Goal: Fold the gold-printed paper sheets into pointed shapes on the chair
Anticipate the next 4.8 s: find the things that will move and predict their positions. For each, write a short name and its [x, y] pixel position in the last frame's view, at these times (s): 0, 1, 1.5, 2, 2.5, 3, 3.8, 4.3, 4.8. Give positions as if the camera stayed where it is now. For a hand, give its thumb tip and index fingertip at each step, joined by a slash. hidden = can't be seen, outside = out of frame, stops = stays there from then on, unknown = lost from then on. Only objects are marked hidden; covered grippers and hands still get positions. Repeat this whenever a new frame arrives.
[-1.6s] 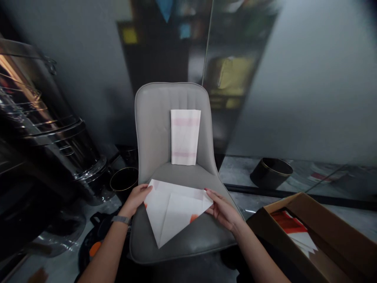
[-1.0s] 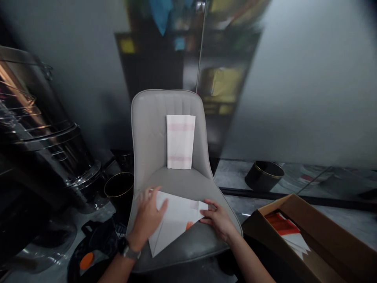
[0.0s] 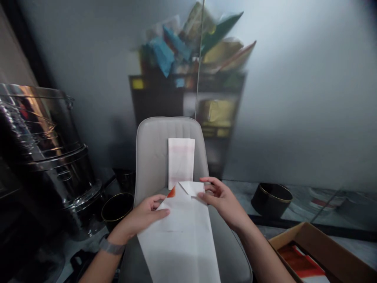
white paper sheet with orange and gold print, pointed fold: [180, 234] [191, 257] [193, 261] [194, 262] [192, 260] [193, 260] [193, 260] [192, 259] [188, 255]
left hand: [173, 211]/[174, 203] [193, 231]/[194, 215] [193, 222]/[195, 215] [195, 224]/[201, 216] [196, 223]/[200, 215] [195, 223]/[200, 213] [192, 222]/[201, 217] [192, 220]/[199, 213] [194, 215]/[197, 216]
right hand: [199, 194]/[200, 183] [204, 227]/[199, 216] [208, 222]/[203, 219] [206, 218]/[205, 210] [204, 219]/[198, 211] [206, 222]/[202, 211] [202, 224]/[201, 209] [204, 226]/[203, 212] [205, 220]/[203, 212]

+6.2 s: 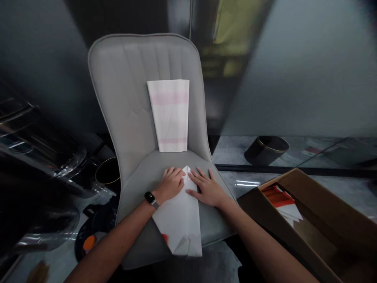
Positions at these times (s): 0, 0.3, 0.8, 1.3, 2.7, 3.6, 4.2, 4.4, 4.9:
white paper sheet with orange and gold print, pointed fold: [181, 216] [179, 216] [179, 216] [180, 215] [160, 213] [163, 218] [171, 195] [161, 202] [159, 205]
left hand: [181, 179]/[186, 175] [181, 180]/[191, 171] [184, 183]/[189, 169] [181, 178]/[179, 176] [156, 170]/[160, 167] [161, 175]/[167, 177] [148, 167]/[151, 169] [138, 179]/[138, 183] [134, 185]/[136, 186]
right hand: [187, 192]/[187, 174] [187, 194]/[187, 174] [187, 201]/[187, 177] [192, 183]/[189, 175] [167, 171]/[167, 164] [172, 176]/[178, 177] [192, 156]/[195, 152] [199, 173]/[199, 171] [193, 187]/[191, 192]

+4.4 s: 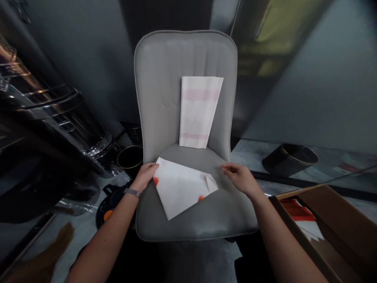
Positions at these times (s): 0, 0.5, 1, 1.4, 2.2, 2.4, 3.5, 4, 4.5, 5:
white paper sheet with orange and gold print, pointed fold: [180, 187] [178, 189] [177, 178] [184, 191] [184, 197] stops
left hand: [162, 163]/[160, 167] [159, 168]/[158, 170] [153, 157]/[153, 159] [161, 174]/[158, 173] [153, 185]/[162, 173] [153, 185]/[161, 174] [155, 185]/[161, 177] [154, 184]/[165, 176] [156, 182]/[164, 178] [157, 182]/[163, 177]
right hand: [220, 167]/[219, 166] [211, 180]/[209, 184] [206, 169]/[209, 166] [207, 174]/[209, 175] [220, 197]/[209, 178] [219, 195]/[208, 177] [213, 189]/[207, 176] [214, 192]/[206, 177] [213, 194]/[204, 182] [213, 193]/[205, 183]

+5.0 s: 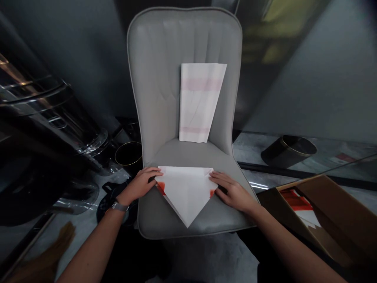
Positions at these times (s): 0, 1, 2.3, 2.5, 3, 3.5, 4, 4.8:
white paper sheet with orange and gold print, pointed fold: [187, 192] [186, 183] [186, 183] [186, 183] [199, 167] [200, 208] [198, 184] [199, 185]
left hand: [157, 179]/[163, 174] [160, 172]/[164, 170] [162, 174]/[162, 164] [164, 175]/[161, 168] [156, 160]/[160, 155] [166, 206]/[169, 202] [169, 188]/[170, 182] [186, 208]/[189, 192]
right hand: [216, 188]/[207, 179] [208, 182]/[200, 176] [211, 176]/[210, 168] [212, 180]/[212, 175] [237, 166]/[231, 164] [234, 211]/[224, 205] [226, 195]/[221, 185] [214, 214]/[222, 186]

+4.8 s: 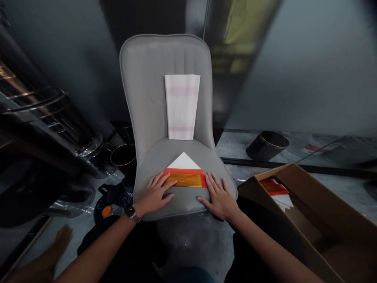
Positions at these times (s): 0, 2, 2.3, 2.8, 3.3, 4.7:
white paper sheet with orange and gold print, pointed fold: [184, 175] [190, 203] [206, 204] [339, 176] [297, 175] [258, 180]
stack of folded white sheets with pink stripes: [182, 107] [182, 107] [182, 107] [182, 107] [182, 107] [174, 175]
left hand: [174, 194]/[176, 181] [198, 214]/[199, 219] [198, 220]/[191, 216] [294, 173]/[291, 169] [232, 175]/[231, 176] [163, 162]/[165, 160]
right hand: [197, 197]/[204, 174] [196, 185]/[197, 182] [211, 196]/[208, 194] [331, 193]/[329, 197] [279, 162]/[279, 166] [189, 165]/[184, 165]

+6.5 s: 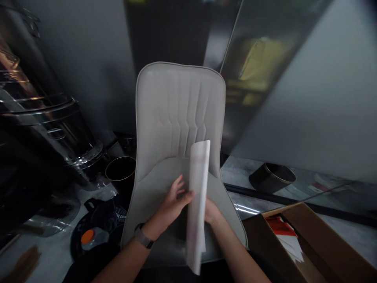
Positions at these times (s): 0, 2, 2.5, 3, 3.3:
stack of folded white sheets with pink stripes: [198, 203] [184, 199] [203, 207] [220, 205] [187, 199]
left hand: [194, 190]/[183, 176] [179, 175]/[184, 176] [202, 181]/[204, 185] [205, 183]/[206, 182] [168, 173]/[170, 168]
right hand: [191, 190]/[191, 187] [204, 182]/[200, 180] [207, 183]/[201, 187] [231, 189]/[226, 191] [224, 199]/[221, 193]

